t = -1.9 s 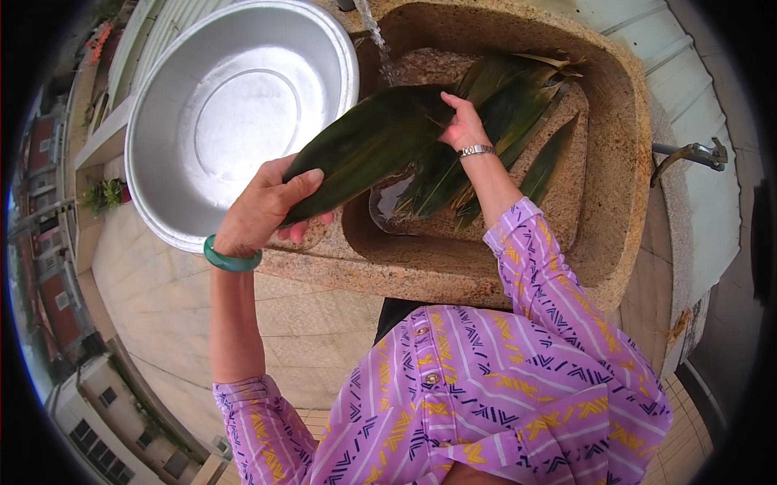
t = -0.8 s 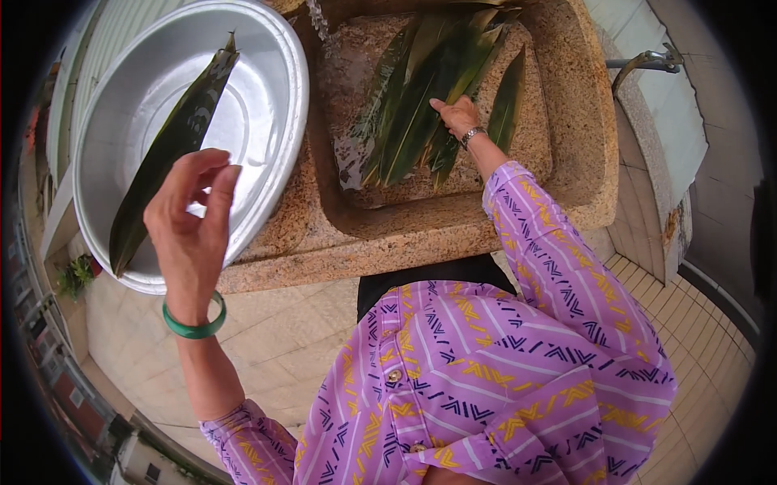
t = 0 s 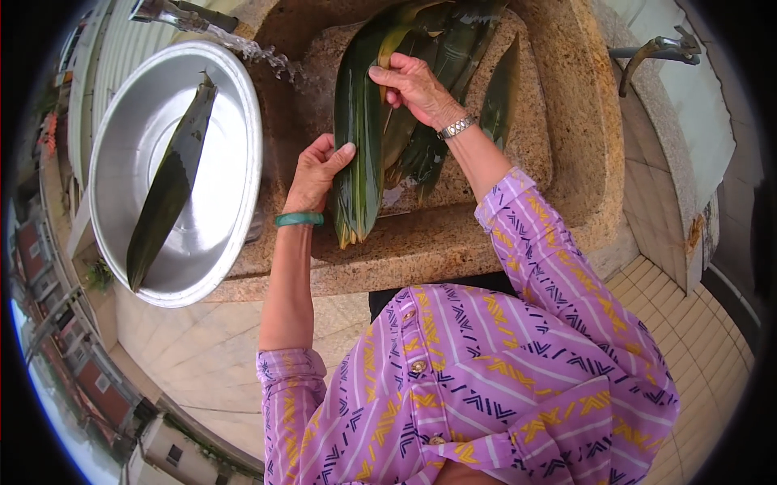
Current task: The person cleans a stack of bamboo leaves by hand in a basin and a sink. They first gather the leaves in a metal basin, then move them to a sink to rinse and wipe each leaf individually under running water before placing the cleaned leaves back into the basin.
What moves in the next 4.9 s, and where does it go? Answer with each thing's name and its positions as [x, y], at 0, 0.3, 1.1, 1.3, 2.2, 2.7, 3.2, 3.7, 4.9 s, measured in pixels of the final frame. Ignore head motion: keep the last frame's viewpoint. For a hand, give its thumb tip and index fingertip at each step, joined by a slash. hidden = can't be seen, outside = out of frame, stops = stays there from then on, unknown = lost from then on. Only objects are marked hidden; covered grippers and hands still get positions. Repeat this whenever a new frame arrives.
dark green bamboo leaf: [356, 127] [350, 93] [349, 79] [340, 80] [344, 88] [331, 74] [349, 77] [335, 96] [321, 117]
left hand: [351, 145]/[351, 149] [333, 119]/[331, 122] [349, 114]/[354, 118] [324, 119]/[327, 117] [339, 145]/[338, 142] [323, 122]/[316, 120] [344, 130]/[334, 123] [307, 150]/[315, 148] [323, 161]/[301, 159]
right hand: [373, 70]/[381, 78] [425, 84]/[431, 90] [348, 86]/[360, 88] [356, 101]/[358, 95] [352, 85]/[363, 82] [326, 119]/[317, 92] [364, 103]/[352, 88] [374, 76]/[385, 89] [361, 95]/[381, 112]

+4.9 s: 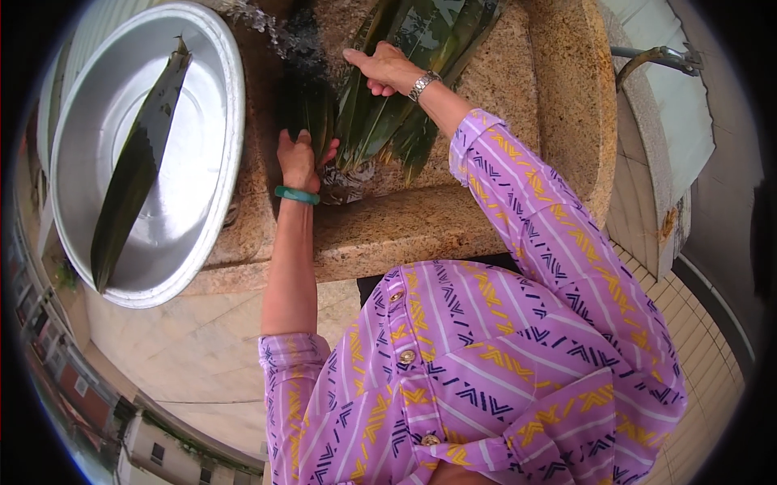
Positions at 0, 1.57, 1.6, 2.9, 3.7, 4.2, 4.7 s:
dark green bamboo leaf: [306, 82] [338, 84] [332, 89] [328, 74] [320, 85] [299, 94] [312, 96]
green bamboo leaf with pale midrib: hidden hidden hidden hidden hidden [407, 70] [376, 90]
left hand: [307, 129]/[281, 128] [319, 130]/[315, 125] [319, 131]/[314, 124] [316, 122]/[317, 121] [323, 124]/[330, 124] [308, 135]/[312, 134] [315, 126]/[332, 132]
right hand: [355, 61]/[373, 80] [332, 66]/[355, 56] [338, 53]/[359, 47] [501, 50]/[508, 53] [371, 45]/[384, 41] [423, 28]/[432, 29] [389, 48]/[395, 41]

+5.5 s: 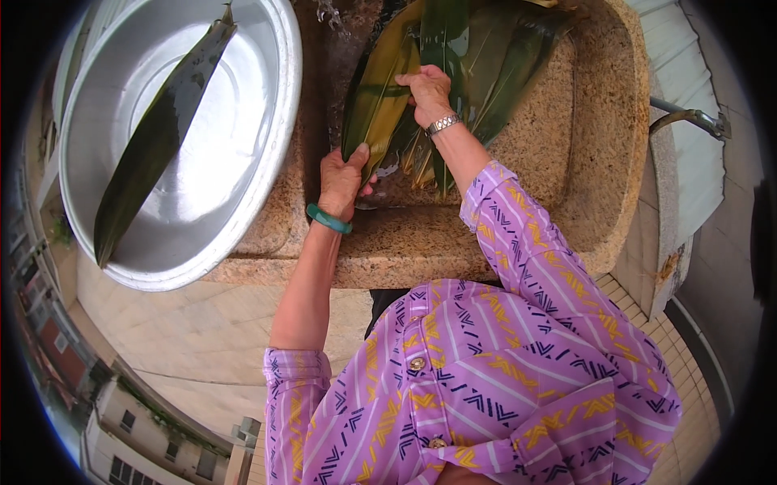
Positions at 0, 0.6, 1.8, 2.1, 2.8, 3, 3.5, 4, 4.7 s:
green bamboo leaf with pale midrib: [444, 58] [444, 58] [425, 90] [395, 82] [378, 70] [373, 76] [381, 63] [232, 123] [191, 124]
left hand: [368, 145]/[371, 150] [360, 157]/[360, 162] [373, 140]/[378, 141] [367, 137]/[389, 147] [353, 151]/[357, 150] [360, 142]/[361, 140] [357, 133]/[359, 132] [119, 246]/[143, 218] [124, 209]/[122, 212]
right hand: [393, 78]/[410, 74] [357, 100]/[363, 65] [453, 57]/[469, 63] [407, 71]/[419, 70] [374, 112]/[359, 84] [382, 82]/[376, 49] [395, 90]/[384, 60] [438, 39]/[402, 59] [449, 60]/[444, 68]

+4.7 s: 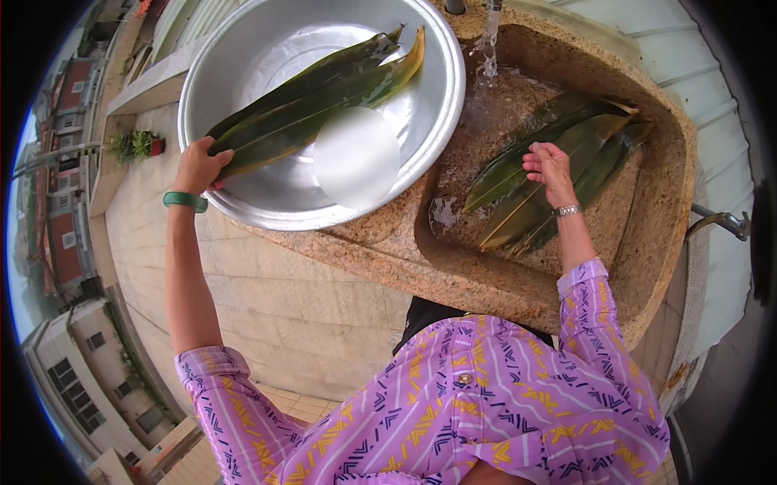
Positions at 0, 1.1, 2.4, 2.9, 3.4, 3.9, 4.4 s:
slender green bamboo leaf: hidden [511, 152] [462, 120] [479, 146] [506, 124] [486, 118] [470, 123]
light green bamboo leaf: hidden hidden [531, 155] [525, 176] stops
left hand: [229, 151]/[223, 153] [484, 232]/[486, 216] [451, 174]/[446, 172] [457, 181]/[454, 180] [497, 172]/[486, 151] [458, 169]/[461, 170] [454, 168]/[455, 167]
right hand: [536, 143]/[530, 149] [537, 163]/[545, 170] [575, 159]/[584, 162] [489, 131]/[499, 108] [524, 127]/[539, 113] [512, 116]/[512, 108] [508, 114]/[520, 104]

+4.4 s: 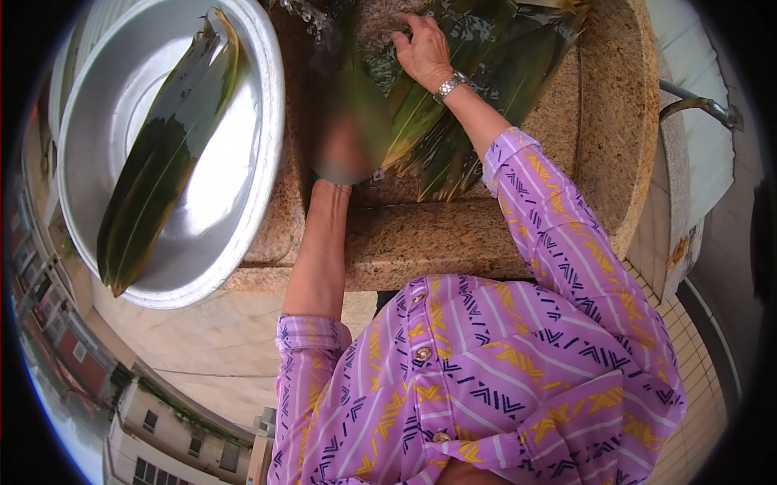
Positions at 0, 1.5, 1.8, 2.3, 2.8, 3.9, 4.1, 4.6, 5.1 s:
slender green bamboo leaf: [352, 61] [364, 69] [361, 78] hidden hidden hidden hidden hidden hidden
light green bamboo leaf: [421, 107] [458, 101] [393, 100] [392, 98] [370, 53] [368, 66] [352, 76] hidden hidden
broad olive bamboo leaf: hidden hidden hidden [457, 30] [457, 30] [454, 75] [389, 92] [380, 78] [385, 83]
left hand: [353, 117]/[356, 114] [359, 122]/[355, 111] [366, 128]/[368, 122] [388, 140]/[397, 134] [355, 108]/[343, 97] [362, 119]/[358, 107] [369, 130]/[369, 117] [377, 146]/[374, 133] [368, 141]/[371, 134]
right hand: [392, 34]/[403, 17] [453, 60]/[452, 66] [389, 61]/[395, 67] [391, 67]/[394, 65] [388, 80]/[378, 40] [462, 32]/[468, 37] [423, 30]/[431, 32] [395, 49]/[419, 25] [360, 102]/[348, 65]

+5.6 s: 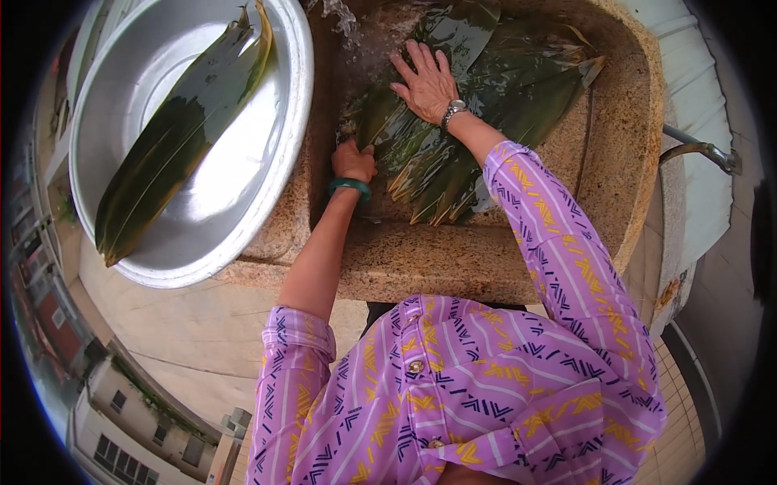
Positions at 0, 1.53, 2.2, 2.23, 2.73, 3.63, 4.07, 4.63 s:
broad olive bamboo leaf: [413, 79] [199, 136] stops
glossy green bamboo leaf: hidden [442, 83] [443, 95] [439, 96] [442, 114] [427, 80] [419, 82] [419, 86]
left hand: [375, 143]/[369, 139] [225, 155]/[222, 146] [388, 144]/[381, 128] [386, 145]/[380, 131] [411, 146]/[408, 146] [396, 121]/[413, 122] [394, 118]/[412, 129] [397, 127]/[404, 126]
right hand: [400, 83]/[401, 52] [484, 108]/[499, 89] [462, 117]/[460, 106] [456, 119]/[452, 110] [460, 93]/[455, 86] [449, 57]/[439, 72] [425, 97]/[433, 107] [413, 106]/[433, 100]

